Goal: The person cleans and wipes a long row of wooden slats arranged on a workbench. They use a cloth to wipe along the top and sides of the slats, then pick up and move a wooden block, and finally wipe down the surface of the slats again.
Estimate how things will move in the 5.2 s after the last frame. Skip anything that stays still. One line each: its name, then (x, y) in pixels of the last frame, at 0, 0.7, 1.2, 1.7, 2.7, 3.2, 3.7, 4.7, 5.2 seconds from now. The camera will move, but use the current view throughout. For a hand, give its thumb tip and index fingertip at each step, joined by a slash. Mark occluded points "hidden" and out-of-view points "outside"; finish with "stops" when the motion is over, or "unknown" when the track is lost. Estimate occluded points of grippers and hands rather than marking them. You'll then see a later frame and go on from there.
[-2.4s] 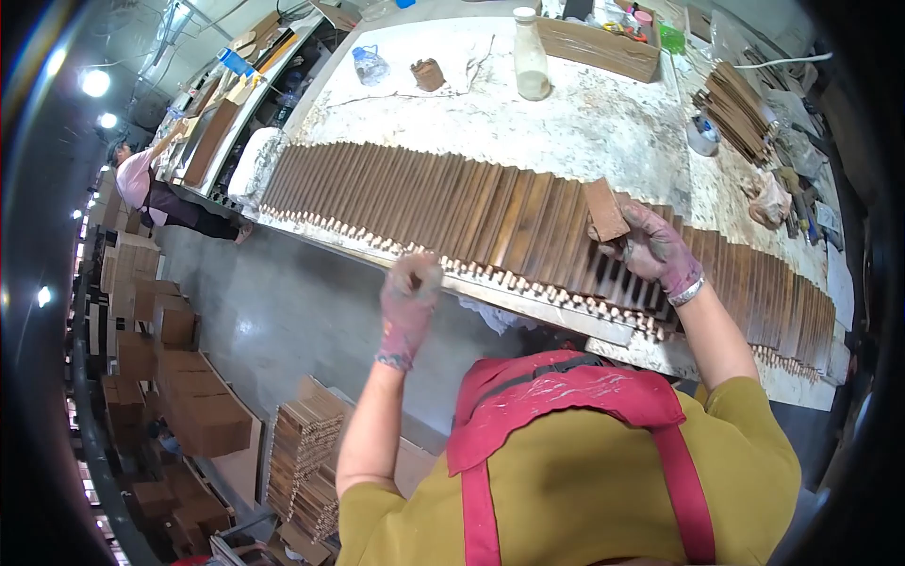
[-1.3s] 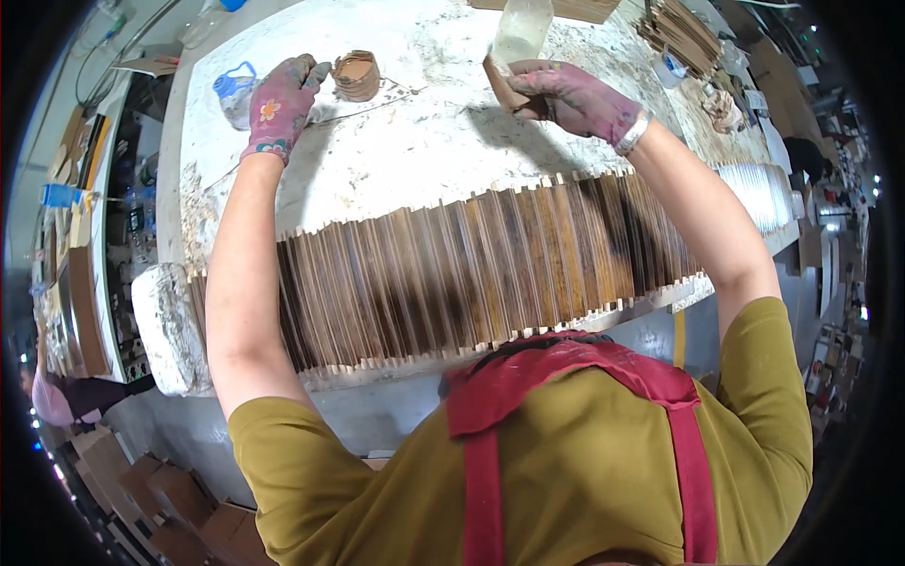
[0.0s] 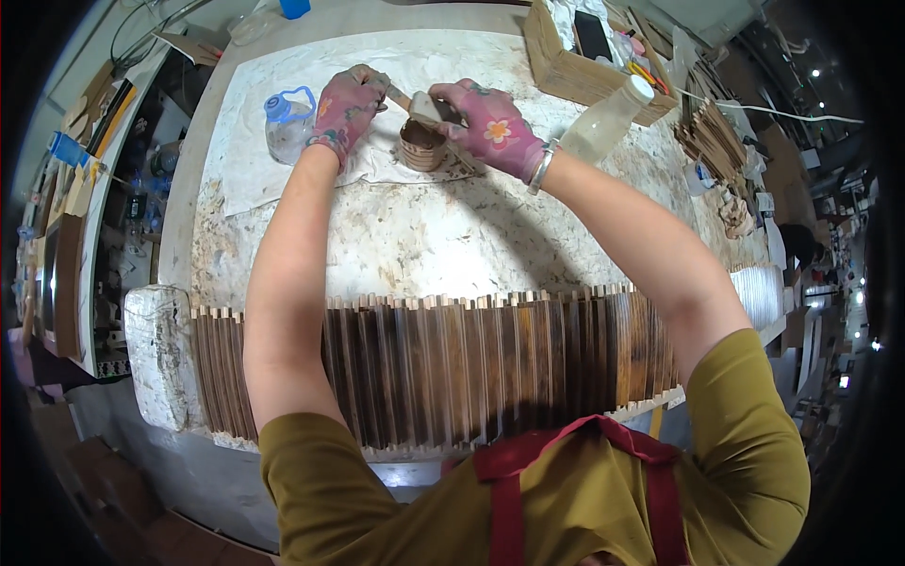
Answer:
sanding sponge block: (428, 109) (452, 113) (425, 100) (426, 99) (442, 132) (453, 129) (448, 134) (421, 110) (438, 99)
flat wooden stick: (399, 98) (402, 111) hidden hidden (384, 112) (421, 130) (420, 130) (410, 128) (404, 127)
left hand: (384, 84)/(383, 86) (380, 93)/(376, 98) (414, 101)/(404, 101) (412, 92)/(403, 96) (349, 118)/(353, 117) (380, 140)/(390, 132) (385, 150)/(395, 138) (397, 120)/(399, 111) (391, 130)/(391, 110)
right hand: (445, 127)/(433, 93) (458, 106)/(448, 119) (429, 102)/(431, 103) (433, 105)/(430, 105) (462, 118)/(444, 130) (474, 128)/(446, 129) (469, 126)/(447, 132) (428, 116)/(434, 100) (455, 90)/(441, 95)

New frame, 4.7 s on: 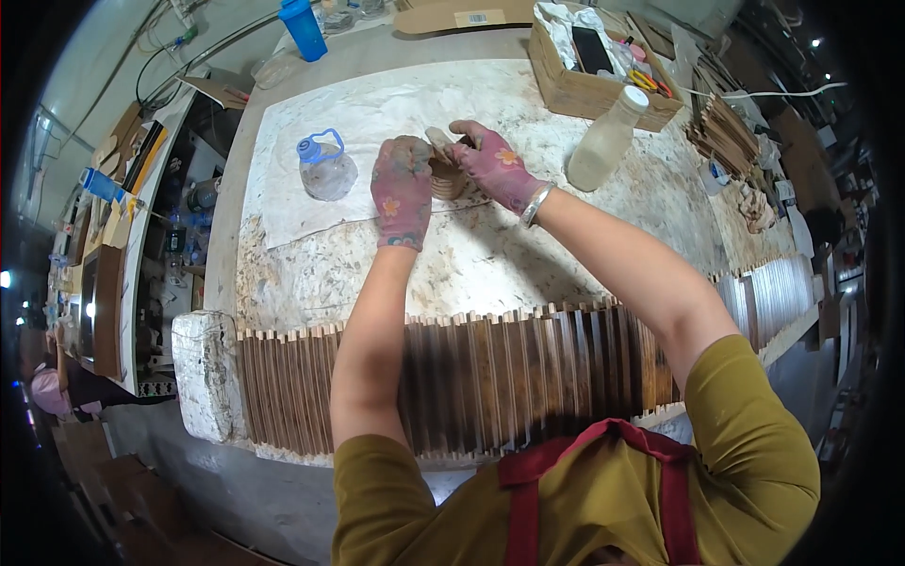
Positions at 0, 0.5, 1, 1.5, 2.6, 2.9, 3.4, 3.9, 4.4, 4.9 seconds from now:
sanding sponge block: (441, 143) (455, 132) (423, 130) (460, 129) (539, 197) (652, 284) (752, 361) (780, 380) (791, 329) (795, 301)
left hand: (419, 154)/(420, 146) (415, 163)/(413, 145) (436, 172)/(435, 155) (419, 169)/(422, 149) (438, 173)/(429, 132) (477, 200)/(478, 185) (679, 370)/(683, 358) (748, 394)/(752, 389) (750, 374)/(747, 368) (748, 363)/(740, 366)
right hand: (448, 148)/(452, 132) (468, 121)/(457, 127) (434, 123)/(432, 124) (477, 118)/(464, 129) (564, 197)/(530, 200) (655, 293)/(646, 297) (762, 372)/(746, 349) (785, 385)/(782, 381) (796, 332)/(791, 326) (797, 300)/(794, 301)

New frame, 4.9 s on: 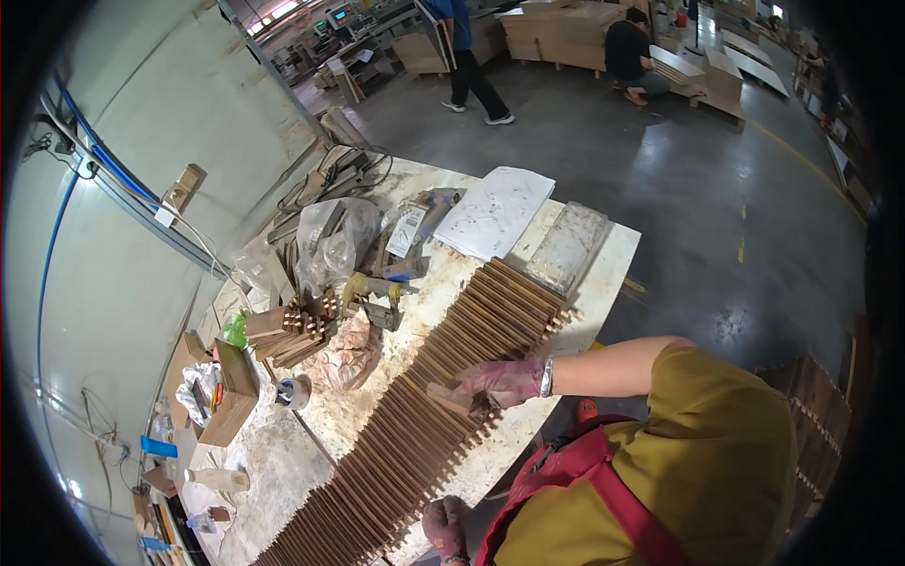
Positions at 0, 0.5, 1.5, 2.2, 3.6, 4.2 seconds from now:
sanding sponge block: (450, 399) (469, 398) (437, 326) (460, 410) (401, 369) (438, 384)
left hand: (457, 503)/(456, 507) (451, 500)/(449, 502) (477, 479)/(450, 490) (505, 438)/(475, 447) (504, 441)/(474, 450) (510, 431)/(477, 442)
right hand: (451, 394)/(453, 397) (475, 390)/(473, 396) (451, 325)/(428, 323) (455, 398)/(442, 404) (410, 374)/(406, 370) (442, 377)/(434, 378)

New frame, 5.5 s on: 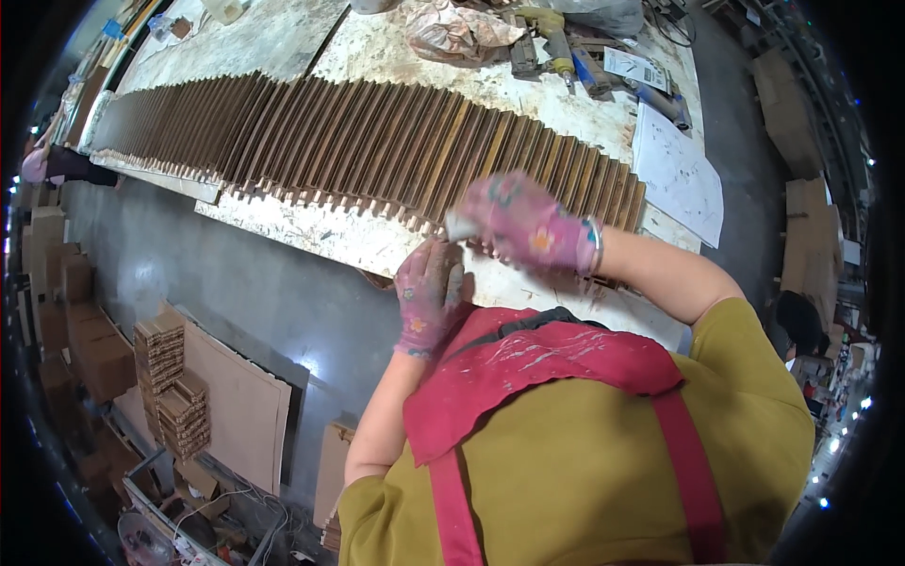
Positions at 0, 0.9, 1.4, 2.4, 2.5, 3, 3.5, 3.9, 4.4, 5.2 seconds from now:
sanding sponge block: (462, 225) (476, 249) (512, 129) (522, 168) (511, 254) (541, 257) (509, 187) (544, 141) (535, 166) (543, 183)
left hand: (458, 269)/(439, 238) (462, 270)/(445, 241) (465, 277)/(453, 248) (482, 276)/(467, 245) (483, 278)/(466, 246) (486, 283)/(459, 251) (490, 278)/(461, 246) (495, 283)/(470, 252) (518, 287)/(499, 256) (521, 290)/(501, 256)
right hand: (475, 229)/(463, 208) (493, 238)/(479, 217) (517, 140)/(511, 128) (530, 180)/(521, 161) (530, 239)/(511, 219) (549, 242)/(537, 227) (520, 197)/(509, 188) (547, 165)/(541, 156) (542, 178)/(529, 167) (557, 195)/(543, 178)

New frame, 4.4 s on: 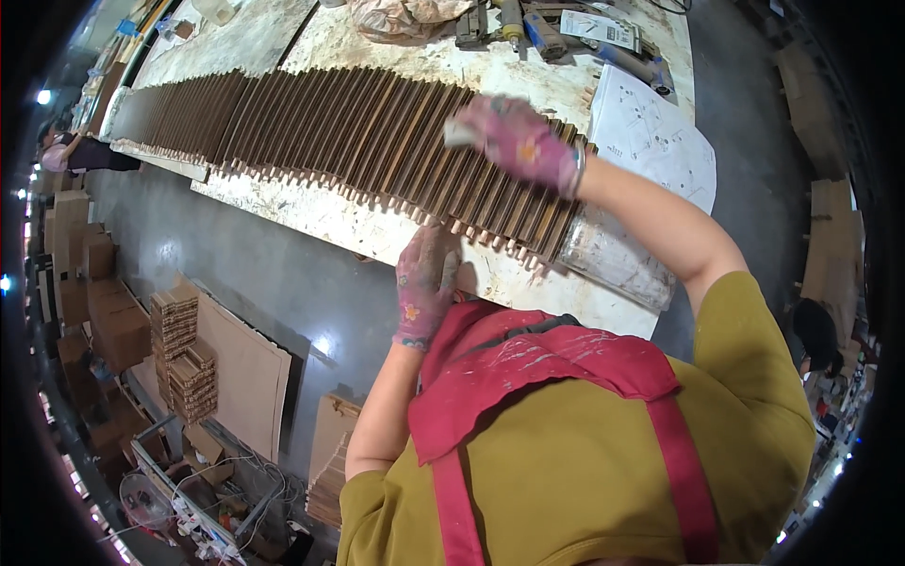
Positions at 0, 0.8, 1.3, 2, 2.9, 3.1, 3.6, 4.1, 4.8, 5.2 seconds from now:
sanding sponge block: (461, 133) (473, 150) (494, 182) (476, 174) (489, 179) (509, 125) (509, 200) (502, 241) (523, 207) (506, 277)
left hand: (451, 257)/(432, 225) (454, 260)/(432, 224) (469, 271)/(455, 237) (473, 271)/(457, 234) (463, 258)/(461, 235) (466, 256)/(464, 233) (478, 266)/(477, 246) (467, 256)/(469, 239) (483, 263)/(488, 257) (477, 261)/(488, 256)
right hand: (470, 144)/(455, 135) (488, 162)/(472, 145) (508, 172)/(492, 167) (495, 184)/(478, 171) (496, 157)/(504, 151) (513, 140)/(506, 132) (522, 184)/(508, 175) (518, 218)/(493, 207) (534, 194)/(520, 181) (522, 249)/(502, 238)

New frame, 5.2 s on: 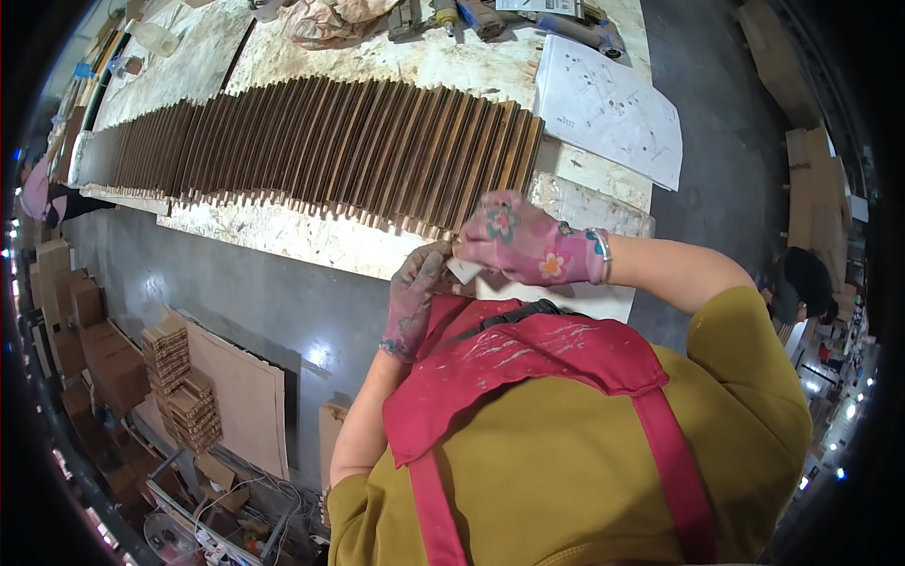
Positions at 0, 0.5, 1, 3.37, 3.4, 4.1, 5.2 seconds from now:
sanding sponge block: (465, 267) (473, 187) (482, 165) (518, 178) (513, 193) (546, 112) (688, 153)
left hand: (435, 254)/(448, 247) (438, 254)/(454, 255) (465, 258)/(479, 257) (493, 281)/(496, 264) (492, 283)/(495, 262) (480, 285)/(494, 249) (492, 169)/(495, 149)
right hand: (479, 236)/(456, 227) (495, 171)/(475, 161) (501, 200)/(477, 175) (542, 194)/(521, 172) (540, 212)/(518, 190) (554, 126)/(545, 116) (695, 154)/(686, 144)

